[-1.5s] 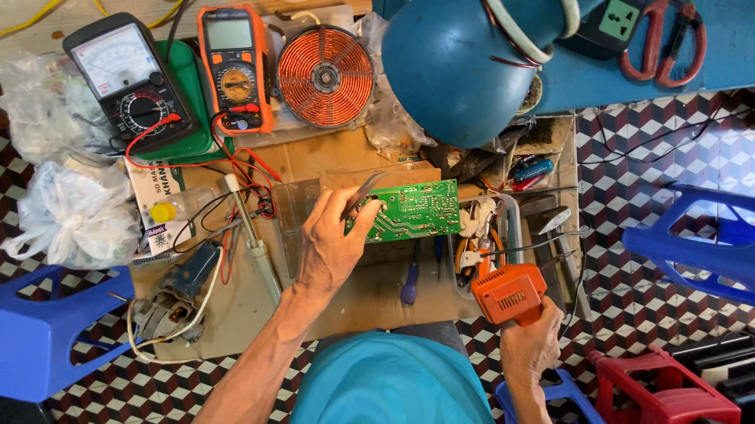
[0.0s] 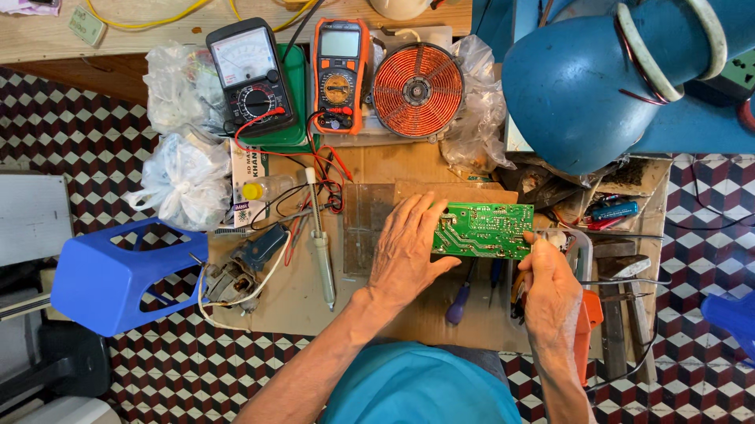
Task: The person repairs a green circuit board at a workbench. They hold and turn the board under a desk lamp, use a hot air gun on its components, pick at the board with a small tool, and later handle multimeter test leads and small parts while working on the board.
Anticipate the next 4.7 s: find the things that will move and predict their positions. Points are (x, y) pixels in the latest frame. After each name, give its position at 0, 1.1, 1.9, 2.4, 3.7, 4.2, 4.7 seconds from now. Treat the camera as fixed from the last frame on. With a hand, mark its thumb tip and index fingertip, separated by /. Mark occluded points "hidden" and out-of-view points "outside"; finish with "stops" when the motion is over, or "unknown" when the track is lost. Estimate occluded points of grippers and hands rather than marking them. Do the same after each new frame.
green circuit board: (481, 231) (484, 232) (463, 231) (462, 230) (463, 229) (462, 229) (471, 227)
metal tweezers: hidden (515, 243) (544, 230) (542, 225) (542, 222) (542, 221) (549, 216)
left hand: (455, 263)/(442, 199) (458, 266)/(459, 213) (445, 219)/(452, 209) (444, 215)/(449, 210) (443, 216)/(448, 210) (440, 203)/(446, 208) (439, 202)/(453, 200)
right hand: (541, 245)/(522, 238) (507, 256)/(511, 238) (523, 236)/(520, 240) (521, 229)/(518, 235) (522, 228)/(518, 231) (522, 228)/(520, 231) (529, 226)/(528, 227)

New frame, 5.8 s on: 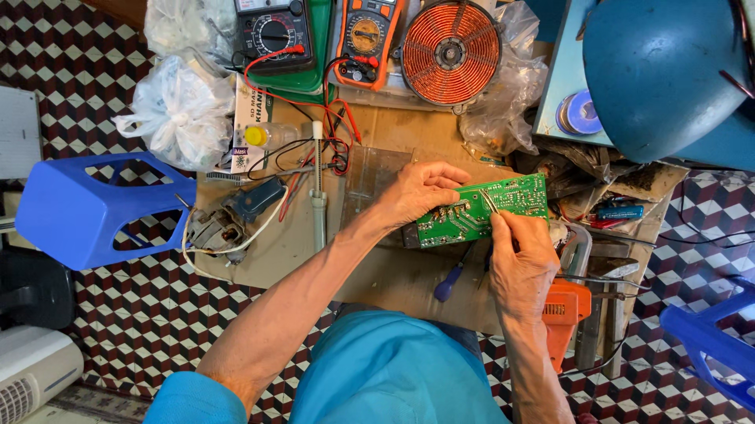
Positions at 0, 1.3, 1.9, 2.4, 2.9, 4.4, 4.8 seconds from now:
orange soldering gun: (566, 306) (566, 306) (566, 306) (566, 306) (546, 299) (562, 268) (562, 269)
metal tweezers: (491, 204) (489, 204) (528, 223) (491, 268) (480, 256) stops
left hand: (455, 198)/(467, 180) (460, 196)/(468, 185) (464, 195)/(468, 191) (456, 188)/(455, 187) (444, 184)/(439, 154) (472, 247)/(474, 192) (473, 246)/(475, 193)
right hand: (496, 219)/(501, 212) (494, 220)/(498, 212) (524, 246)/(528, 240) (476, 277)/(493, 263) (528, 320)/(580, 306) (507, 274)/(525, 263) (507, 275)/(527, 261)

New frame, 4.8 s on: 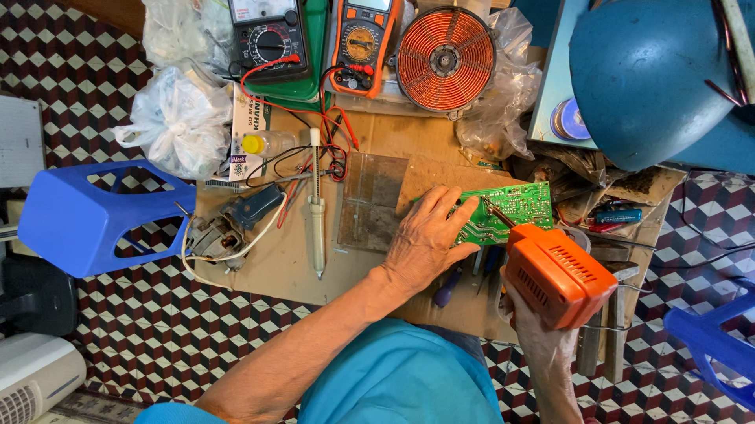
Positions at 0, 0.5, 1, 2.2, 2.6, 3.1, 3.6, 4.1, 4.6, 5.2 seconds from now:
right hand: (506, 279)/(526, 266) (506, 281)/(519, 269) (506, 279)/(522, 268) (508, 281)/(531, 264) (507, 280)/(526, 266) (506, 281)/(515, 276) (506, 280)/(519, 270) (507, 279)/(525, 268) (508, 281)/(532, 264) (511, 284)/(517, 278)

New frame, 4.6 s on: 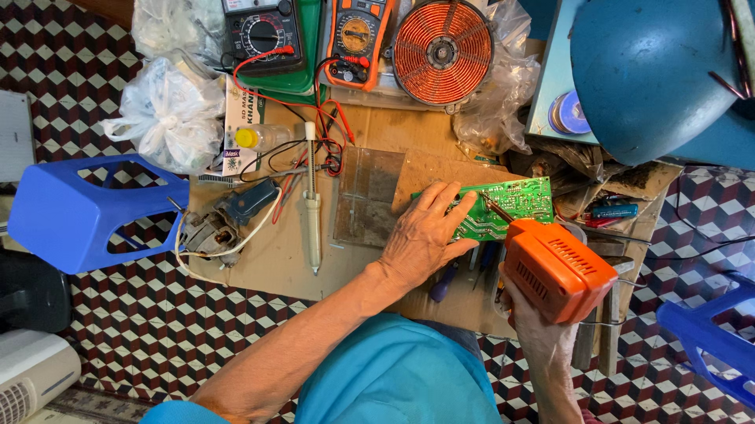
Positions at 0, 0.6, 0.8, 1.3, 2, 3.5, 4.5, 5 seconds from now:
orange soldering gun: (559, 270) (564, 275) (560, 274) (558, 270) (561, 271) (580, 293) (561, 285) (559, 283)
left hand: (470, 246)/(470, 193) (470, 246)/(470, 193) (470, 246)/(469, 193) (470, 246)/(470, 194) (471, 245)/(471, 192) (475, 246)/(470, 184) (467, 197)/(461, 190) (468, 198)/(461, 191)
right hand: (505, 276)/(529, 259) (507, 279)/(513, 273) (504, 277)/(513, 274) (503, 279)/(520, 265) (507, 276)/(514, 272) (523, 292)/(520, 289) (503, 283)/(503, 283) (501, 281)/(503, 284)

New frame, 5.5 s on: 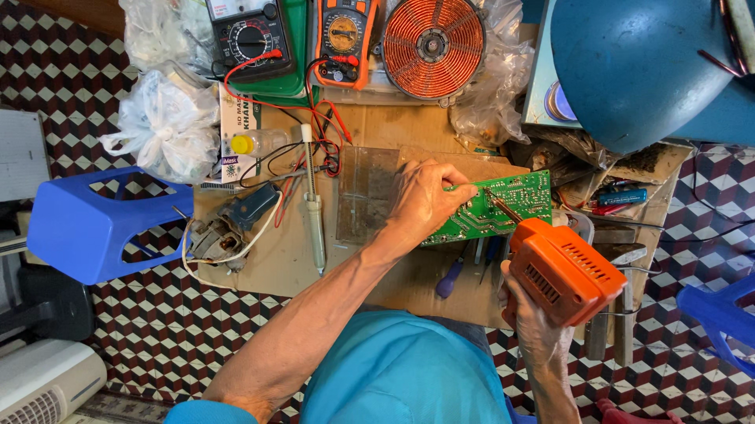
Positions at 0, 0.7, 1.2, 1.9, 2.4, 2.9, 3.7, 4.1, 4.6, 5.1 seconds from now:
green circuit board: (485, 208) (486, 209) (485, 209) (485, 209) (486, 209) (486, 209) (482, 207) (478, 206) stops
orange soldering gun: (565, 272) (565, 272) (564, 272) (568, 273) (564, 272) (569, 275) (574, 287) (588, 317) (567, 306) (537, 284)
left hand: (473, 193)/(464, 186) (473, 192)/(464, 187) (473, 191)/(463, 188) (474, 191)/(462, 188) (474, 191)/(463, 188) (474, 191)/(464, 188) (468, 190)/(457, 187) (464, 190)/(452, 186) stops
right hand: (506, 272)/(509, 278) (505, 274)/(507, 279) (505, 273)/(508, 276) (506, 273)/(508, 277) (506, 274)/(510, 273) (511, 279)/(511, 275) (510, 285)/(508, 283) (546, 300)/(549, 290) (552, 316)/(595, 322) (527, 308)/(569, 300)

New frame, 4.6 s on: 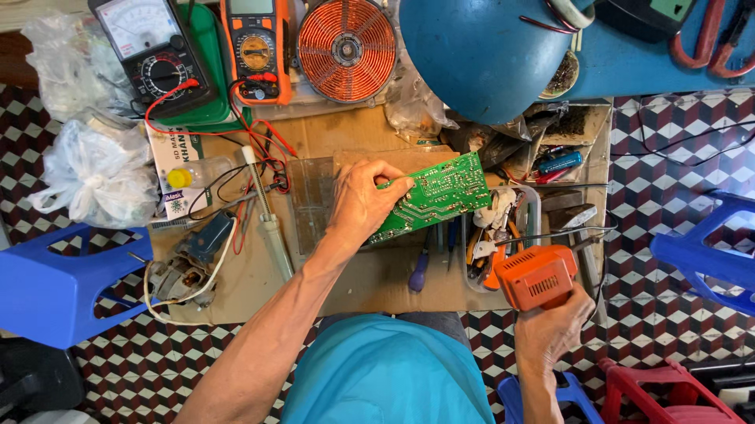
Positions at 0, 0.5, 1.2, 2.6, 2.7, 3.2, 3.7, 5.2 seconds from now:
green circuit board: (425, 200) (430, 198) (446, 191) (480, 152) (480, 153) (479, 154) (477, 156) (472, 163)
orange soldering gun: (537, 277) (505, 262) (496, 260) stops
left hand: (408, 185)/(398, 181) (413, 185)/(403, 180) (423, 178)/(415, 174) (448, 134)/(441, 132) (449, 135)/(441, 131) (447, 134)/(441, 132) (420, 120)/(432, 113) (422, 135)/(432, 117)
right hand: (529, 289)/(569, 287) (505, 286)/(542, 271) (516, 190)/(510, 179) (558, 157)/(557, 138) (557, 158)/(557, 139) (557, 157)/(556, 140) (562, 157)/(560, 141) (558, 163)/(554, 147)

